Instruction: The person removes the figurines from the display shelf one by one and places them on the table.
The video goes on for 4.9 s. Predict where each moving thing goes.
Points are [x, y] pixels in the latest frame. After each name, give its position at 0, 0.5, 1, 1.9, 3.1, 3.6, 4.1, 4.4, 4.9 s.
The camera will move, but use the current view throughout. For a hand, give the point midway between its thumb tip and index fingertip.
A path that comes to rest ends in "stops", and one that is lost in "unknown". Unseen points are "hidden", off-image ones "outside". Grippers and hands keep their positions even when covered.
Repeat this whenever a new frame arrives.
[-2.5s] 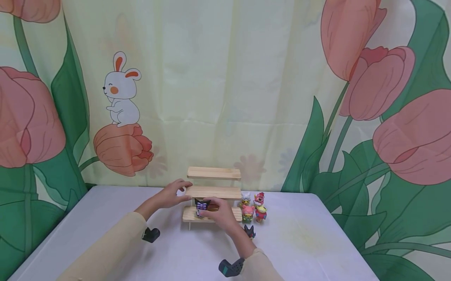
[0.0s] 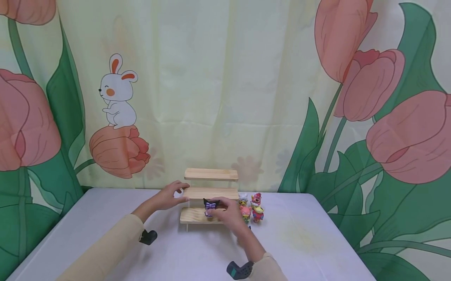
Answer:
black and purple figurine: [211, 208] [215, 207] [221, 207] [234, 203] [244, 207] [248, 210] [251, 211] [253, 213] [255, 215]
right hand: [211, 207] [216, 206] [221, 206] [235, 203] [245, 206] [248, 208] [252, 210] [254, 212] [256, 213]

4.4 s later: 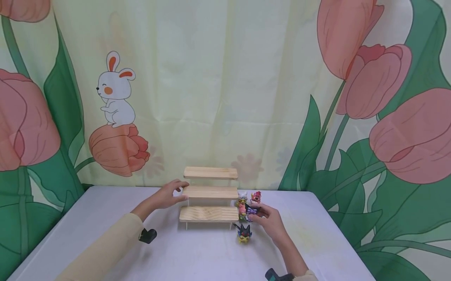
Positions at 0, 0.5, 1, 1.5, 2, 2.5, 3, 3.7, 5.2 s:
black and purple figurine: [252, 212] [254, 214] [254, 215] [255, 217] [256, 219] [258, 220] [258, 222] [259, 227] [258, 228]
right hand: [253, 211] [255, 213] [255, 214] [257, 214] [258, 217] [260, 218] [260, 221] [261, 225] [261, 227]

